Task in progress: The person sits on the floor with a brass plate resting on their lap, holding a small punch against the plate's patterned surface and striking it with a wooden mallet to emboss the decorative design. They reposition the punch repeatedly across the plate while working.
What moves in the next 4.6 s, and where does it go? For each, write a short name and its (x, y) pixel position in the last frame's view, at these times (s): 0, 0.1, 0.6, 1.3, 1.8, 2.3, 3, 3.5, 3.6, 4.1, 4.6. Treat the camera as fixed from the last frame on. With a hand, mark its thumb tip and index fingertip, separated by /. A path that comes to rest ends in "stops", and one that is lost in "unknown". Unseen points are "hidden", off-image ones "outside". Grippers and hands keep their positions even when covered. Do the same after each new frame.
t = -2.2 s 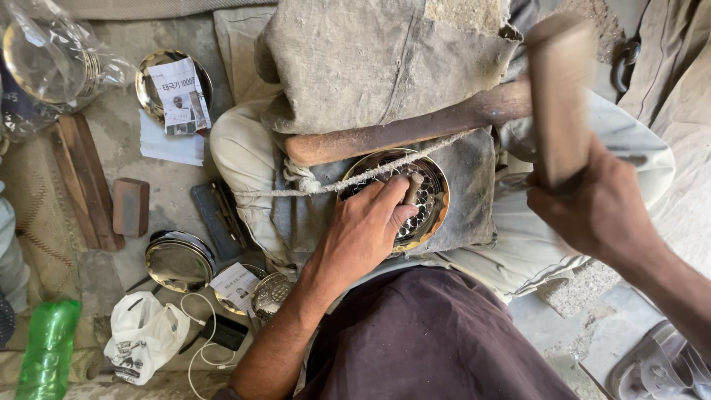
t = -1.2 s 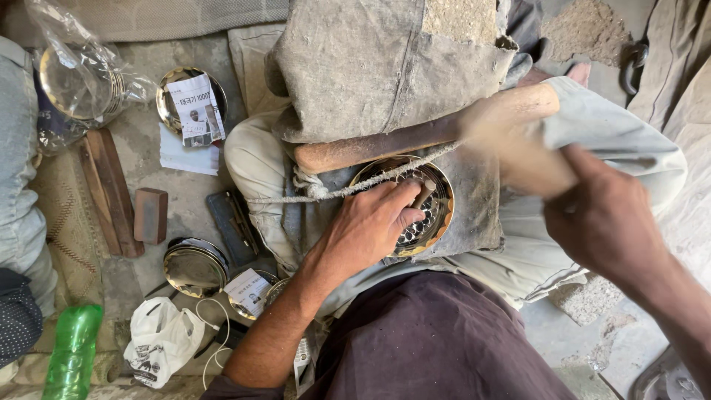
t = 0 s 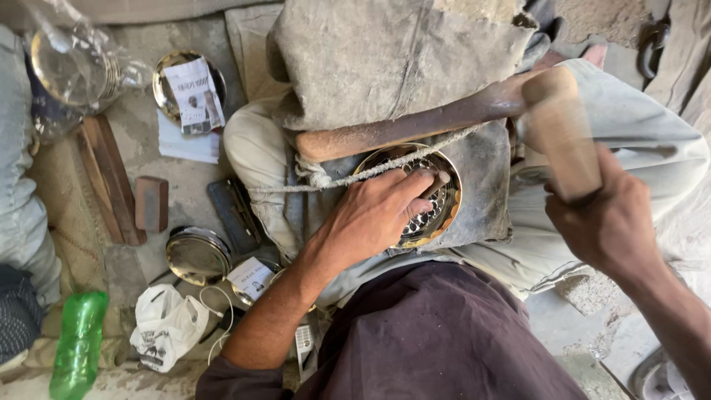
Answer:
wooden mallet block: (567, 150) (567, 184) (563, 168) (561, 189) (440, 196) (465, 187) (531, 154) (501, 129) (531, 90) (522, 97) (496, 138)
small metal punch: (435, 184) (435, 184) (434, 182) (391, 173) outside outside (373, 195) stops
left hand: (430, 207)/(434, 177) (430, 206)/(432, 177) (428, 204)/(433, 172) (406, 185)/(406, 171) outside outside (395, 208)/(378, 201) (395, 210)/(376, 205) (394, 209)/(375, 208) (395, 208)/(377, 207) (394, 208)/(377, 202)
right hand: (574, 195)/(558, 160) (570, 199)/(559, 159) (566, 196)/(565, 171) (535, 217)/(550, 183) (448, 211)/(449, 179) (468, 212)/(485, 185) (540, 196)/(565, 147) (536, 142)/(527, 102) (536, 151)/(537, 101) (536, 156)/(524, 111) (551, 154)/(544, 114)

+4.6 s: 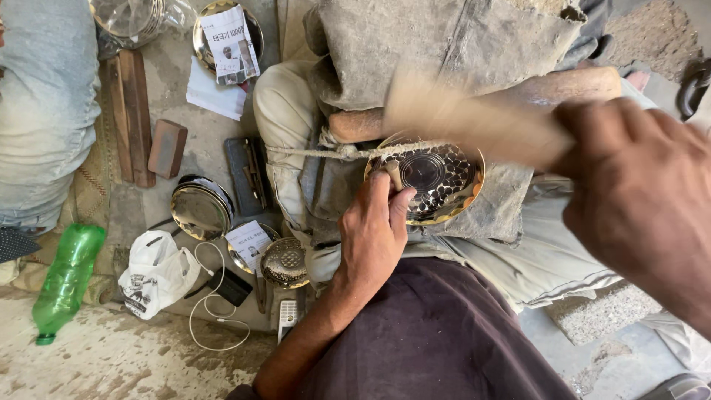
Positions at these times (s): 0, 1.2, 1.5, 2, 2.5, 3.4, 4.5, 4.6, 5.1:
wooden mallet block: (528, 136) (517, 109) (579, 160) (560, 110) (526, 137) (564, 146) (555, 134) (624, 92) (544, 159)
small metal punch: (394, 177) (369, 194) (391, 182) (407, 185) (410, 185) stops
left hand: (412, 189)/(395, 180) (385, 209)/(369, 203) (408, 195)/(398, 183) (433, 195)/(415, 193) (434, 194)/(417, 195) (432, 194)/(414, 187) stops
right hand: (581, 159)/(581, 117) (494, 156)/(536, 134) (539, 218)/(585, 179) (565, 173)/(586, 107) (579, 150)/(566, 117) (621, 161)/(603, 115) (583, 155)/(585, 95) (572, 151)/(584, 101) (593, 170)/(583, 137)

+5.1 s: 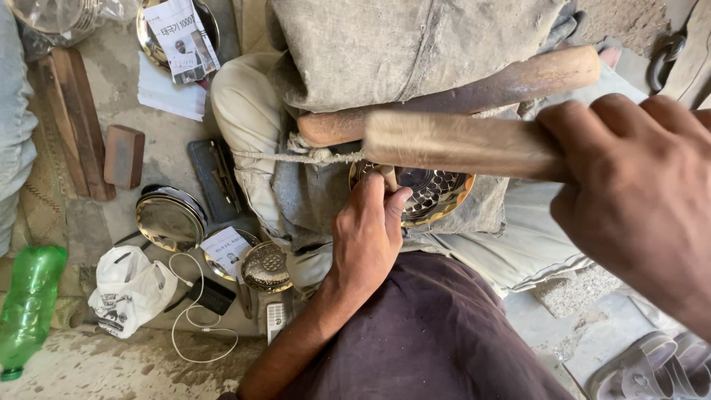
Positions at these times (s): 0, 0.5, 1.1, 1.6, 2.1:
wooden mallet block: (522, 149) (530, 180) (640, 105) (565, 114) (645, 74)
small metal punch: (390, 179) (391, 190) (393, 175) (399, 171) (402, 169)
left hand: (409, 192)/(391, 184) (408, 194)/(394, 173) (409, 185)/(392, 166) (413, 180)/(398, 160) (417, 181)/(402, 163)
right hand: (572, 159)/(560, 126) (581, 185)/(566, 150) (549, 144)/(566, 121) (559, 135)/(570, 97) (558, 128)/(565, 91)

